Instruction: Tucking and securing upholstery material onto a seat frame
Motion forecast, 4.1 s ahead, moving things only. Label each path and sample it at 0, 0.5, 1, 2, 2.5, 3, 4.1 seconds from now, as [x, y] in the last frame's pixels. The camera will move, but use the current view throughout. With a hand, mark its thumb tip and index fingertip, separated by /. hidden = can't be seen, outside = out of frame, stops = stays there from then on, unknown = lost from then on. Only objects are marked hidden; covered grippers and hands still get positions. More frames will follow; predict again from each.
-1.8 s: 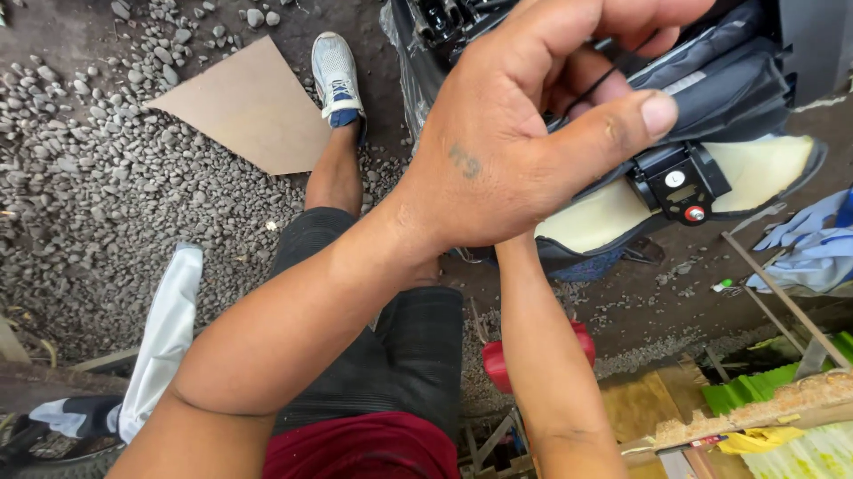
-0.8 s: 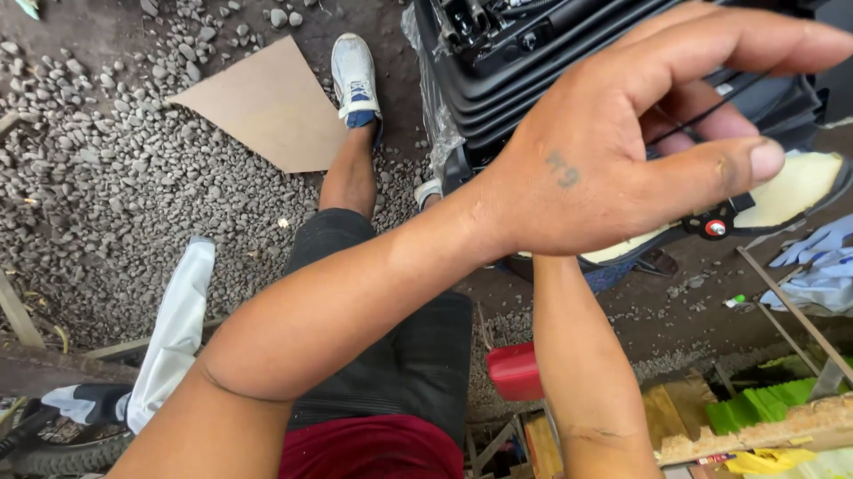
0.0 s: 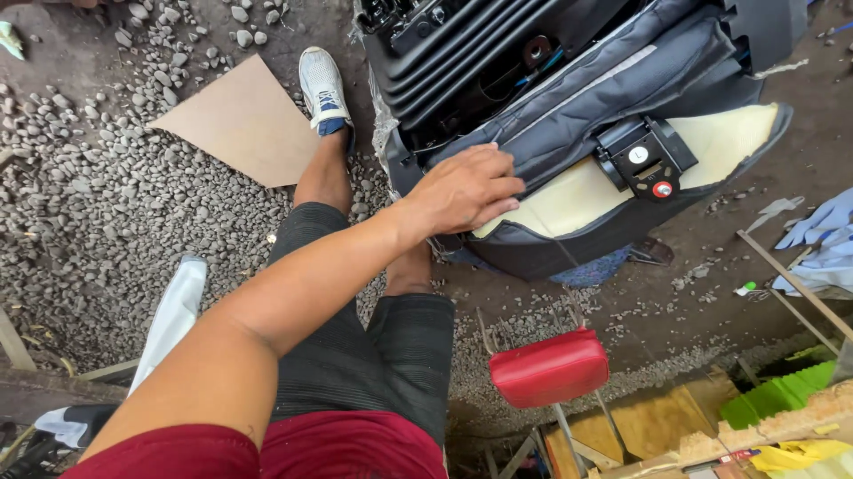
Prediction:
black sewing thread with needle: [554, 239] [564, 261] [525, 191] [507, 169] [577, 208] [541, 188] [541, 205]
left hand: [517, 202]/[513, 188] [545, 239]/[524, 227] [478, 152]/[477, 141] [517, 157]/[512, 149] [561, 193]/[546, 180] [513, 158]/[515, 154] [501, 134]/[500, 137]

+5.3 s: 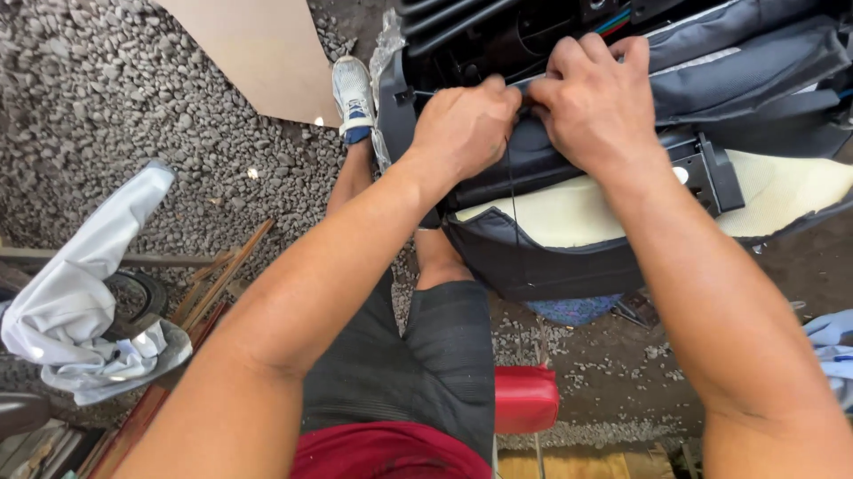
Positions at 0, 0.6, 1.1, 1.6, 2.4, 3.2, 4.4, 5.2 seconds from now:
black sewing thread with needle: [513, 200] [509, 135] [512, 178] [495, 217] [511, 223] [547, 102] [530, 101] [522, 97]
left hand: [504, 113]/[499, 106] [500, 128]/[482, 133] [515, 143]/[494, 151] [523, 165]/[531, 151] [507, 124]/[493, 91] [484, 93]/[491, 77] [487, 74]/[490, 65] [488, 79]/[491, 65]
right hand: [541, 97]/[545, 93] [539, 97]/[530, 80] [510, 182]/[509, 161] [542, 385]/[538, 379] [658, 459]/[666, 452] [550, 100]/[558, 102] [540, 98]/[545, 106] [531, 102]/[534, 100]

